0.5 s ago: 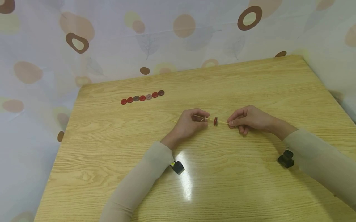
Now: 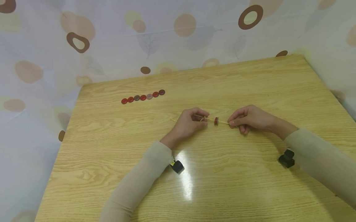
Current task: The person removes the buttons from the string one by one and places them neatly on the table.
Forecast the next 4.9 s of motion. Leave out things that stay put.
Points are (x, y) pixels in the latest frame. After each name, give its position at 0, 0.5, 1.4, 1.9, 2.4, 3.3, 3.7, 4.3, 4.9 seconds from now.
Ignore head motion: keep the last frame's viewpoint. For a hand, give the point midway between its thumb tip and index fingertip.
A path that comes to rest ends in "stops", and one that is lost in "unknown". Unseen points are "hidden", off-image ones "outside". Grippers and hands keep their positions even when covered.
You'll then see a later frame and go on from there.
pale pink button: (205, 118) (204, 119) (201, 119) (199, 119) (198, 119) (196, 119) (195, 119) (193, 119) (192, 119)
left hand: (211, 119) (210, 119) (207, 119) (206, 119) (204, 119) (203, 119) (202, 119) (200, 119) (199, 119)

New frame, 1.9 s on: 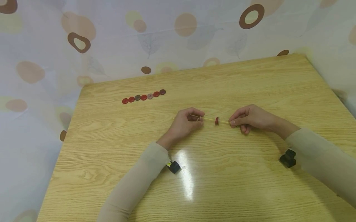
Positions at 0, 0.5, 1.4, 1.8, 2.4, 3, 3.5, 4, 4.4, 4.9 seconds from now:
pale pink button: (200, 118) (199, 119) (197, 118) (196, 118) (194, 118) (192, 118) (191, 118) (190, 119) (189, 119) (187, 119)
left hand: (207, 119) (205, 119) (203, 119) (203, 119) (201, 119) (199, 119) (198, 119) (197, 119) stops

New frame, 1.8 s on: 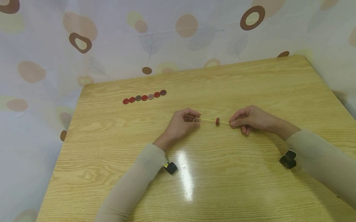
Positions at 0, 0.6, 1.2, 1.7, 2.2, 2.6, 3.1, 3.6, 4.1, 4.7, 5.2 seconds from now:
pale pink button: (196, 119) (194, 119) (193, 119) (192, 119) (190, 120) (189, 120) (187, 119) (186, 119) (184, 120) (183, 120) (180, 120)
yellow string: (207, 120) (206, 120) (206, 120) (205, 120) (204, 120) (204, 120) (203, 120) (202, 120) stops
left hand: (203, 120) (201, 119) (200, 119) (199, 119) (197, 119) (197, 120) (195, 119) (193, 120) (192, 120) (190, 120) (188, 120)

